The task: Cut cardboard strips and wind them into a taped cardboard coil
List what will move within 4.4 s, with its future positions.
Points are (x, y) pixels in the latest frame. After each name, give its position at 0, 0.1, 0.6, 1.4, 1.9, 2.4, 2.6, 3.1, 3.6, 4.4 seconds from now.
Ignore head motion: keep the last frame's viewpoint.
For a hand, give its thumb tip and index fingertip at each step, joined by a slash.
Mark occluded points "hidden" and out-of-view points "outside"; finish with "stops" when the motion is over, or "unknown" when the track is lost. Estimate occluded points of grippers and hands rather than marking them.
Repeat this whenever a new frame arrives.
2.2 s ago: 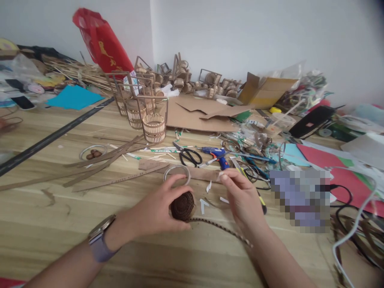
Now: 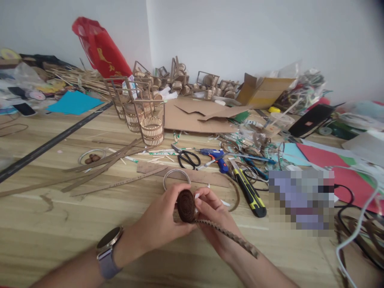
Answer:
short piece of white tape: (197, 196) (197, 197) (195, 199) (195, 204) (195, 204) (193, 201) stops
left hand: (193, 224)/(192, 190) (191, 223)/(192, 191) (189, 223)/(192, 193) (189, 224)/(191, 194) (191, 223)/(190, 192) (180, 210)/(194, 193) (180, 212)/(194, 194) (180, 211)/(194, 192) (179, 213)/(194, 195) (178, 216)/(193, 195)
right hand: (195, 200)/(196, 197) (195, 200)/(196, 197) (195, 204)/(193, 196) (194, 209)/(191, 200) (202, 203)/(196, 191) (192, 205)/(196, 209) (192, 206)/(197, 211) (197, 204)/(192, 206) (196, 208)/(195, 215) (196, 205)/(194, 214)

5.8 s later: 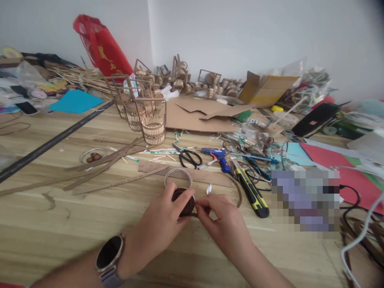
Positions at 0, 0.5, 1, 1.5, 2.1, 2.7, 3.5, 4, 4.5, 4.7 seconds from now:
brown coiled cardboard strip: (184, 202) (186, 204) (186, 208) (184, 207) (181, 198) (191, 214) (189, 200) (185, 196) (183, 196) (173, 183)
short piece of white tape: (194, 200) (196, 208) hidden hidden hidden hidden hidden hidden hidden hidden
left hand: (179, 212)/(192, 192) (181, 216)/(194, 195) (178, 219)/(190, 192) (185, 220)/(191, 191) (181, 211)/(187, 187) (188, 227)/(200, 201) (180, 205)/(201, 189) (185, 202)/(189, 177) (181, 202)/(191, 181) (177, 191)/(180, 170)
right hand: (200, 205)/(195, 211) (202, 208)/(200, 214) (214, 194)/(213, 199) (219, 183)/(213, 185) (205, 216)/(210, 214) (203, 209)/(208, 211) (194, 202)/(207, 213) (191, 204)/(192, 209) (190, 205)/(187, 208) (197, 198)/(190, 198)

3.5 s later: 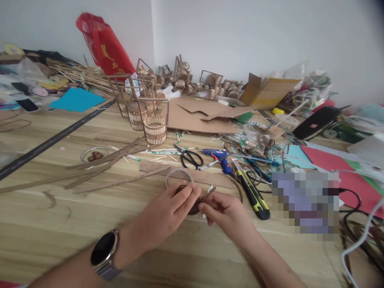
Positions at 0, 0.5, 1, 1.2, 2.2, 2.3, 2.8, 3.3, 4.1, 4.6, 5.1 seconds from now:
brown coiled cardboard strip: (190, 201) (186, 196) (185, 196) (174, 184) (182, 226) (182, 229) (182, 230) (183, 220) (186, 226) (184, 217) (183, 202)
thin roll of white tape: (179, 181) (179, 181) (179, 181) (179, 181) (187, 187) (187, 188) (188, 190) (182, 183) (185, 187) (184, 181) (180, 184)
short piece of white tape: hidden hidden hidden hidden hidden hidden hidden hidden (205, 191) (224, 177) (208, 197)
left hand: (181, 206)/(203, 190) (186, 203)/(190, 177) (182, 203)/(193, 182) (179, 191)/(182, 170) (183, 256)/(193, 215) (183, 257)/(193, 216) (183, 259)/(193, 220) (184, 239)/(193, 207) (186, 250)/(196, 213) (188, 243)/(197, 202) (189, 222)/(192, 187)
right hand: (196, 202)/(208, 215) (193, 204)/(193, 210) (191, 206)/(188, 209) (198, 199)/(191, 199) (206, 191)/(201, 177) (210, 188)/(206, 172) (210, 186)/(203, 184) (214, 180)/(209, 179) (208, 189)/(203, 192) (221, 179)/(221, 180) (215, 197)/(210, 193)

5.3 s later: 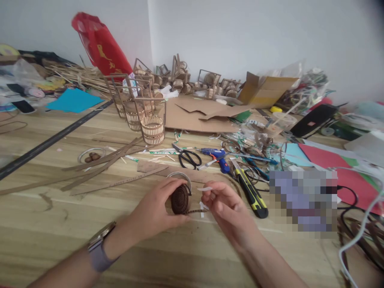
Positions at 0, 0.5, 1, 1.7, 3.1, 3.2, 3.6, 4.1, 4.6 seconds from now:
brown coiled cardboard strip: (180, 199) (186, 207) (185, 206) (184, 207) (188, 206) stops
short piece of white tape: (205, 189) (201, 205) (199, 206) hidden (201, 205) (200, 206) (198, 208) (197, 207) (198, 202)
left hand: (186, 216)/(188, 184) (193, 230)/(199, 191) (187, 223)/(198, 192) (200, 229)/(200, 190) (200, 225)/(201, 190) (201, 226)/(201, 190) (201, 227)/(199, 189) stops
right hand: (215, 205)/(208, 186) (200, 205)/(210, 178) (197, 205)/(207, 180) (194, 209)/(207, 186) (206, 199)/(204, 201) (205, 200)/(203, 201) (202, 201)/(201, 203) (200, 202)/(200, 202) (197, 205)/(199, 203)

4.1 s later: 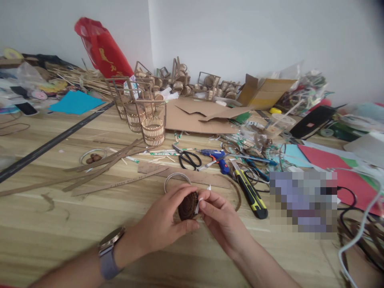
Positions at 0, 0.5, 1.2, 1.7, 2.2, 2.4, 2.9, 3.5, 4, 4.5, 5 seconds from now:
brown coiled cardboard strip: (188, 206) (188, 207) (187, 208) (188, 209) (187, 210) (187, 210) (185, 205) (185, 202) (184, 199) (183, 201) (183, 202)
short piece of white tape: (197, 207) (198, 203) (195, 203) (197, 204) (196, 208) (195, 208) (194, 197) (195, 200) (193, 195) stops
left hand: (202, 228)/(199, 190) (202, 227)/(198, 189) (200, 228)/(196, 190) (200, 231)/(196, 191) (199, 232)/(195, 192) (197, 228)/(195, 191) (192, 228)/(192, 187) (184, 212)/(193, 186) (182, 206)/(188, 183) (181, 208)/(189, 185) (179, 210)/(189, 186)
right hand: (200, 202)/(200, 202) (197, 205)/(199, 203) (191, 209)/(192, 199) (194, 212)/(194, 206) (191, 215)/(189, 204) (191, 216)/(189, 203) (193, 208)/(190, 202) (199, 201)/(197, 206) (199, 203)/(192, 206) (199, 201)/(192, 206) (198, 201)/(192, 209)

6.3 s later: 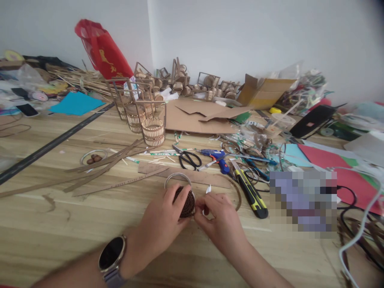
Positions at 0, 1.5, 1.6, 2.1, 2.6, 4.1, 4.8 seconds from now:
brown coiled cardboard strip: (185, 202) (182, 199) (181, 199) (185, 201) (187, 205) (188, 214) hidden
left hand: (180, 210)/(190, 188) (183, 210)/(188, 183) (183, 209)/(187, 182) (183, 211)/(193, 186) (183, 213)/(195, 189) (196, 232)/(200, 199) unknown
right hand: (200, 208)/(197, 213) (207, 204)/(208, 204) (200, 221)/(203, 213) (203, 207)/(198, 211) (201, 207)/(197, 211) (204, 195)/(203, 194) (193, 202)/(196, 213)

